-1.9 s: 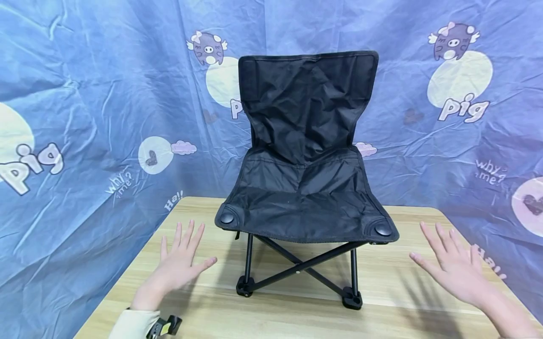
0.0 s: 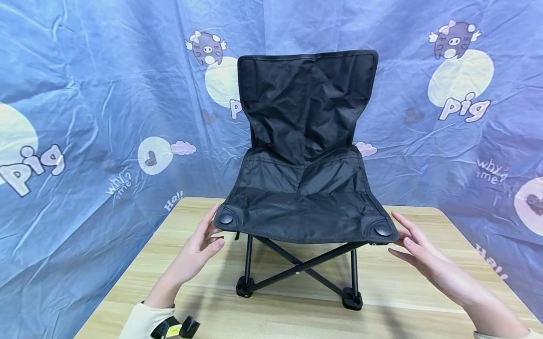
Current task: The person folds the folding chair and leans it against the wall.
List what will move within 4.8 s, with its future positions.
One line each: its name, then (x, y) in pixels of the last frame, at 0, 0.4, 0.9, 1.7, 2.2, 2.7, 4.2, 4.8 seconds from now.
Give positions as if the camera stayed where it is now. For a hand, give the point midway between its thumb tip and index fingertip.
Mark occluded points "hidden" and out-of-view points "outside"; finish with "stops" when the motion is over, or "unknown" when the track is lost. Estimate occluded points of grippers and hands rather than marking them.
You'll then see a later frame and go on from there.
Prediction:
left hand: (224, 223) (225, 218) (229, 219) (229, 218) (231, 216) (234, 212) (239, 206) (242, 203)
right hand: (408, 228) (402, 223) (397, 225) (395, 228) (393, 225) (395, 222) (394, 214) (395, 211)

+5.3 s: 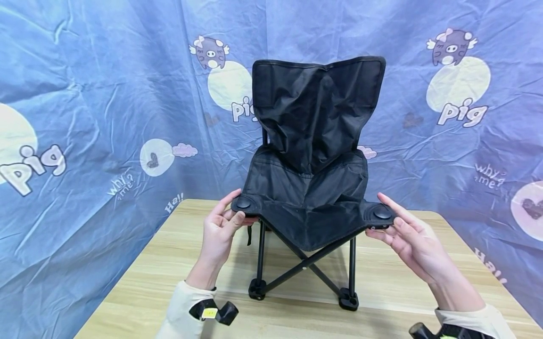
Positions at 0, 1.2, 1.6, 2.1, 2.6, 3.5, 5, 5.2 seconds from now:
black folding camping chair: (311, 181) (316, 181) (317, 181) (318, 181) (319, 182) (321, 181) stops
left hand: (247, 201) (256, 195) (259, 194) (261, 192) (264, 190) (270, 188) (277, 184) (278, 183)
right hand: (394, 209) (394, 203) (393, 201) (394, 199) (395, 196) (394, 192) unknown

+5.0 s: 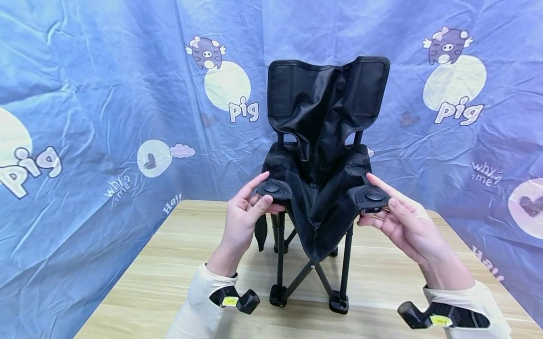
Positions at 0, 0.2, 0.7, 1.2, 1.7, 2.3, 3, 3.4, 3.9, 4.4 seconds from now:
left hand: (273, 184) (275, 184) (278, 183) (283, 181) (288, 181) (295, 181) (299, 181) stops

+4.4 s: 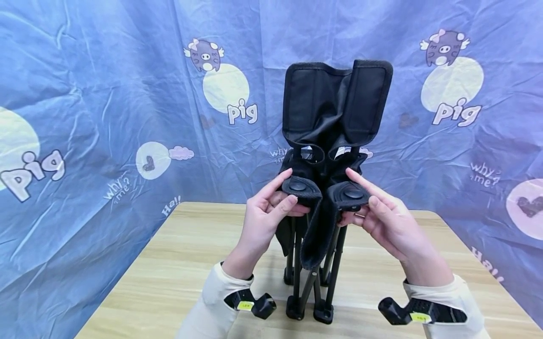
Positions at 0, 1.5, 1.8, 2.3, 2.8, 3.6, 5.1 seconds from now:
left hand: (299, 184) (280, 201) (264, 211) (268, 239) (286, 271) (294, 299) (298, 309)
right hand: (364, 183) (374, 201) (380, 213) (362, 248) (351, 279) (333, 302) (333, 315)

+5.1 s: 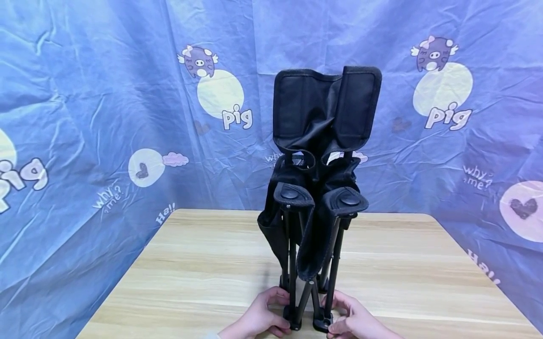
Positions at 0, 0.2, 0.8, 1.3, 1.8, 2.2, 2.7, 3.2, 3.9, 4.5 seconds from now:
black folding camping chair: (316, 193) (316, 193) (316, 191) (315, 189) (314, 187) (313, 184) (313, 181) (313, 178) (312, 175) (310, 171)
left hand: (295, 317) (295, 317) (296, 313) (297, 310) (297, 304) (297, 299) (297, 293) (297, 288) (297, 280) (297, 274)
right hand: (331, 323) (331, 323) (330, 318) (330, 312) (329, 307) (329, 303) (328, 296) (328, 292) (326, 283) (325, 276)

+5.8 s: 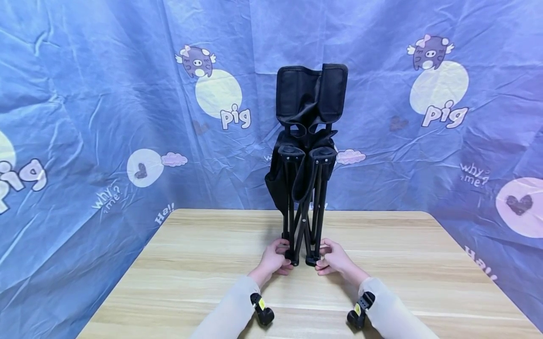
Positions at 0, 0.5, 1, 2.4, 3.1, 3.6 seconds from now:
black folding camping chair: (306, 163) (305, 161) (305, 159) (303, 154) stops
left hand: (295, 257) (295, 252) (295, 248) (292, 238) (291, 233) (289, 231)
right hand: (323, 260) (322, 256) (321, 252) (320, 240) (319, 236) (319, 233)

